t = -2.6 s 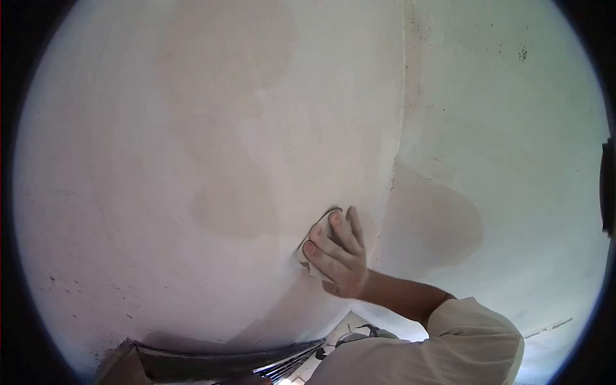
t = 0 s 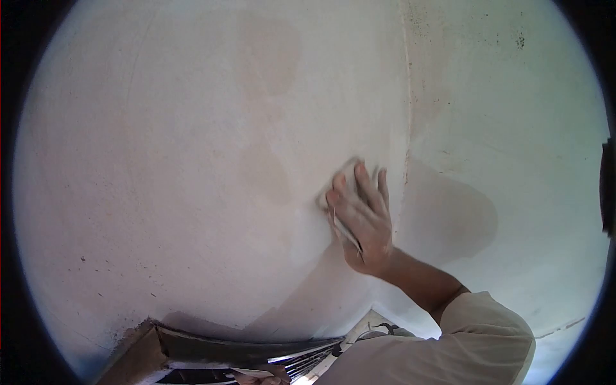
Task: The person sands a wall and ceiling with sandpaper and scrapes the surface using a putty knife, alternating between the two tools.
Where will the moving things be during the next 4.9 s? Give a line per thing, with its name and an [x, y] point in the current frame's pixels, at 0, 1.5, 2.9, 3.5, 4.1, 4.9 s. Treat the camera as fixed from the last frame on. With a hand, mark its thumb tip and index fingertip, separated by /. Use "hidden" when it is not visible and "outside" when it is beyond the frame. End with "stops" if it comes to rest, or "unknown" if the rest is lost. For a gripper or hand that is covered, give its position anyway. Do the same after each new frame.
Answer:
folded sandpaper sheet: [342, 200] [341, 225] [432, 227] [404, 303] [433, 248] [430, 213]
putty knife: [252, 372] [251, 372] [270, 367] [380, 316] [414, 265] [438, 266]
left hand: [270, 377]/[275, 368] [269, 377]/[274, 366] [282, 363]/[289, 367] [383, 331]/[392, 328] [427, 272]/[432, 262] [426, 255]/[422, 229]
right hand: [342, 225]/[325, 193] [332, 249]/[318, 224] [437, 249]/[419, 232] [405, 308]/[401, 306] [438, 294]/[447, 262] [461, 277]/[459, 263]

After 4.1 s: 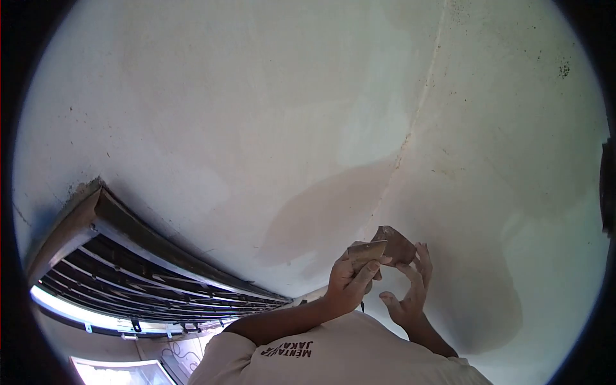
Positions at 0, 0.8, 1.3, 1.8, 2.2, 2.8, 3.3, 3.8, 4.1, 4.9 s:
folded sandpaper sheet: [393, 244] [401, 205] [396, 192] [440, 169] [437, 172] [430, 185] [431, 178] [437, 170] [439, 174] [434, 180]
putty knife: [367, 252] [392, 266] [383, 278] [380, 278] [379, 280] [379, 280] [380, 283] stops
left hand: [375, 265]/[386, 259] [376, 243]/[388, 217] [401, 199]/[355, 159] [434, 184]/[448, 175] [432, 189]/[444, 166] [429, 205]/[438, 180] [431, 197]/[435, 171] [442, 195]/[440, 163] [442, 198]/[445, 168] [435, 204]/[438, 176]
right hand: [376, 294]/[401, 267] [409, 290]/[414, 275] [405, 297]/[405, 287] [403, 298]/[403, 288] [400, 297]/[400, 287] stops

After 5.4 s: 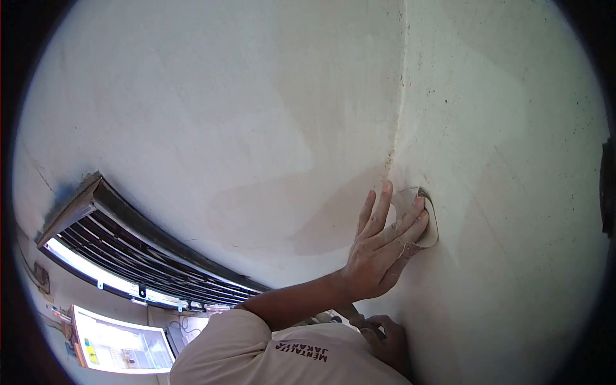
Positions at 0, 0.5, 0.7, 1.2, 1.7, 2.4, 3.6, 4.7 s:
folded sandpaper sheet: [417, 218] [425, 196] [421, 227] [425, 210] [420, 188] [411, 231] outside outside
putty knife: [352, 316] [353, 317] [356, 321] [355, 315] [350, 309] [354, 330] outside [408, 383]
left hand: [413, 244]/[422, 209] [422, 240]/[429, 194] [414, 256]/[426, 219] [414, 245]/[430, 206] [418, 228]/[429, 181] [403, 262]/[422, 232] outside outside
right hand: [364, 332]/[369, 322] [364, 333]/[368, 325] [362, 331]/[367, 324] [363, 331]/[369, 321] [363, 329]/[368, 321] [367, 355]/[373, 350] outside outside

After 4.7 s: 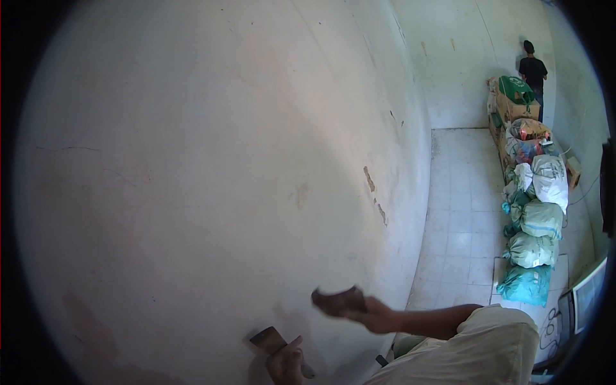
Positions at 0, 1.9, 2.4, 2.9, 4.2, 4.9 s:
folded sandpaper sheet: [339, 302] hidden hidden [273, 121] [238, 70] [256, 101]

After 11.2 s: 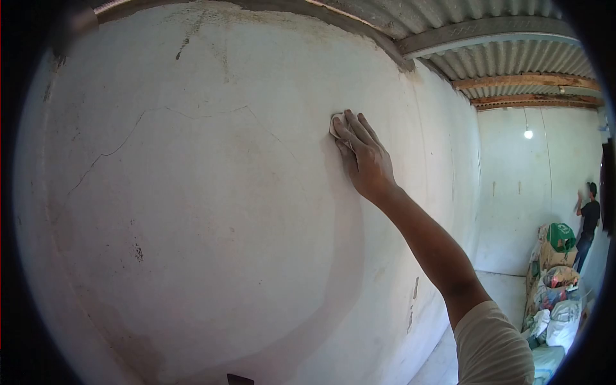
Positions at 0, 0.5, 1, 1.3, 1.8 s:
folded sandpaper sheet: hidden hidden [331, 51] [331, 81] [338, 147]

